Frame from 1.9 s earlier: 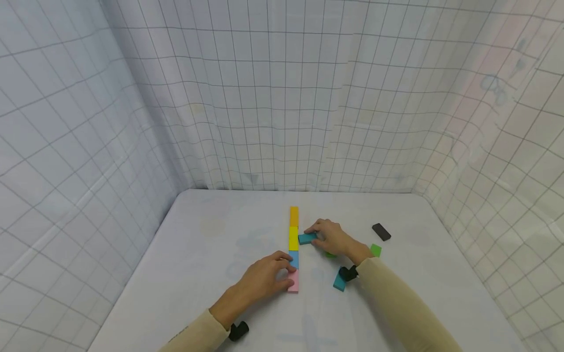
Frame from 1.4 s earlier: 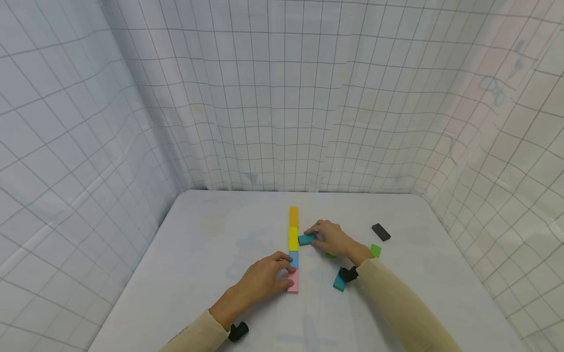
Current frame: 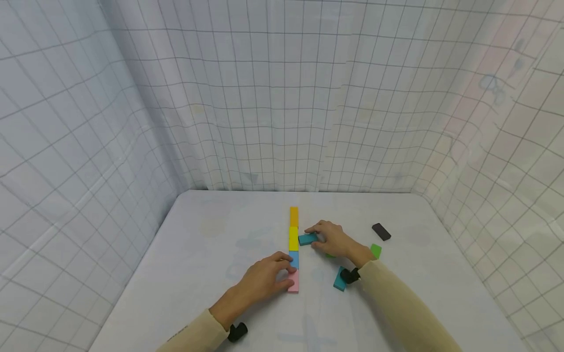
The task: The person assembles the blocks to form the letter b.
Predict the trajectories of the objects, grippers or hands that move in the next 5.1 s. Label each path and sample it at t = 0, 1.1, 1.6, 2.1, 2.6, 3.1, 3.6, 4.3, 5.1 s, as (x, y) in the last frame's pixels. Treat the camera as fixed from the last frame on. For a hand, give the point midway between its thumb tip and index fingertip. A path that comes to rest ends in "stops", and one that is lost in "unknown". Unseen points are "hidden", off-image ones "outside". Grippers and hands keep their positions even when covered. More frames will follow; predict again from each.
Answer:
right hand: (299, 238) (313, 243) (316, 246) (317, 247) (318, 247) (321, 245) stops

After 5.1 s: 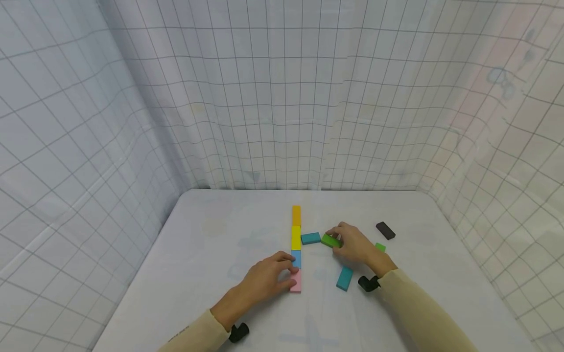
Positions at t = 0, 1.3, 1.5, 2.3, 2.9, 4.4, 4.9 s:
teal block: (345, 278) (345, 278) (345, 278) (345, 278) (345, 277) (345, 270) (344, 264)
right hand: (322, 241) (319, 240) (322, 239) (328, 262) (331, 274) (332, 270) (333, 264)

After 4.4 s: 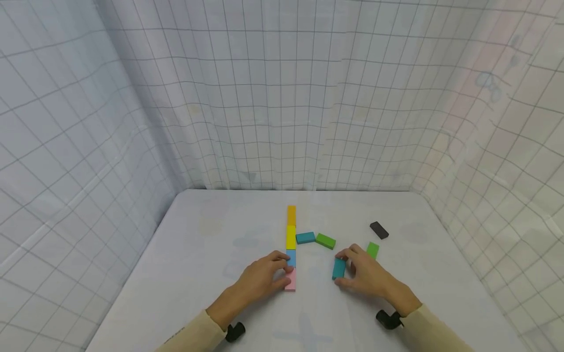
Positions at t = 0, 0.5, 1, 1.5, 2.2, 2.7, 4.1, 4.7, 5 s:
teal block: (339, 269) (338, 263) (338, 259) stops
right hand: (326, 269) (327, 263) (327, 260) (327, 259) (328, 258) (327, 258) (348, 252) (358, 255) (357, 255)

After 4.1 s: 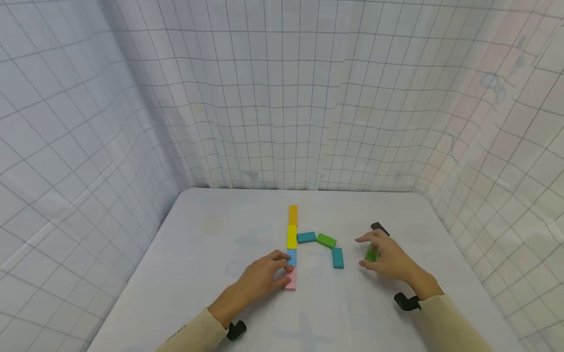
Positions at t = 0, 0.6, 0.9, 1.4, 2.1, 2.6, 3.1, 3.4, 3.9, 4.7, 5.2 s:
green block: (371, 254) (372, 253) (372, 253) (369, 257) (365, 259) (359, 259) (349, 261) (341, 264) (331, 269) (314, 281) (308, 281)
right hand: (349, 252) (359, 255) (358, 256) (357, 258) (353, 260) (348, 261) (338, 262) (330, 266) (321, 271) (304, 282) (299, 282)

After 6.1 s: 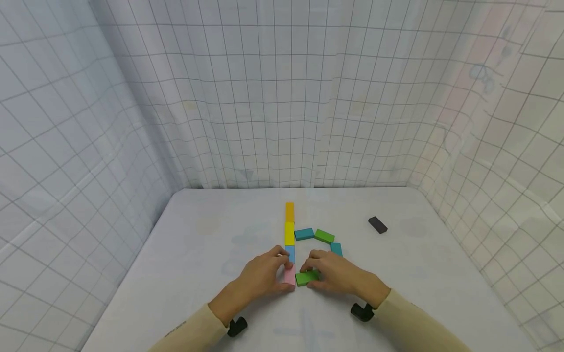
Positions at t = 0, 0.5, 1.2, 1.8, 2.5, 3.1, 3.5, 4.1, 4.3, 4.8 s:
black block: (377, 225) (377, 225) (377, 225) (377, 225) (377, 225) (375, 225) (373, 225) (364, 227) (362, 229) (358, 231)
right hand: (295, 280) (297, 279) (307, 266) (337, 235) (364, 223) (363, 225) (361, 225) (352, 227) (351, 228) (345, 229)

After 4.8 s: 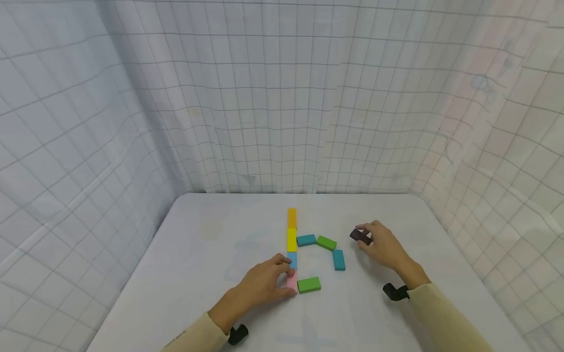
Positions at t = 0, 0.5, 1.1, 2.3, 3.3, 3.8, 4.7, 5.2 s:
black block: (361, 238) (356, 242) (346, 244) (338, 270) (331, 278) stops
right hand: (348, 235) (342, 240) (332, 244) (324, 272) (319, 281) (318, 280) stops

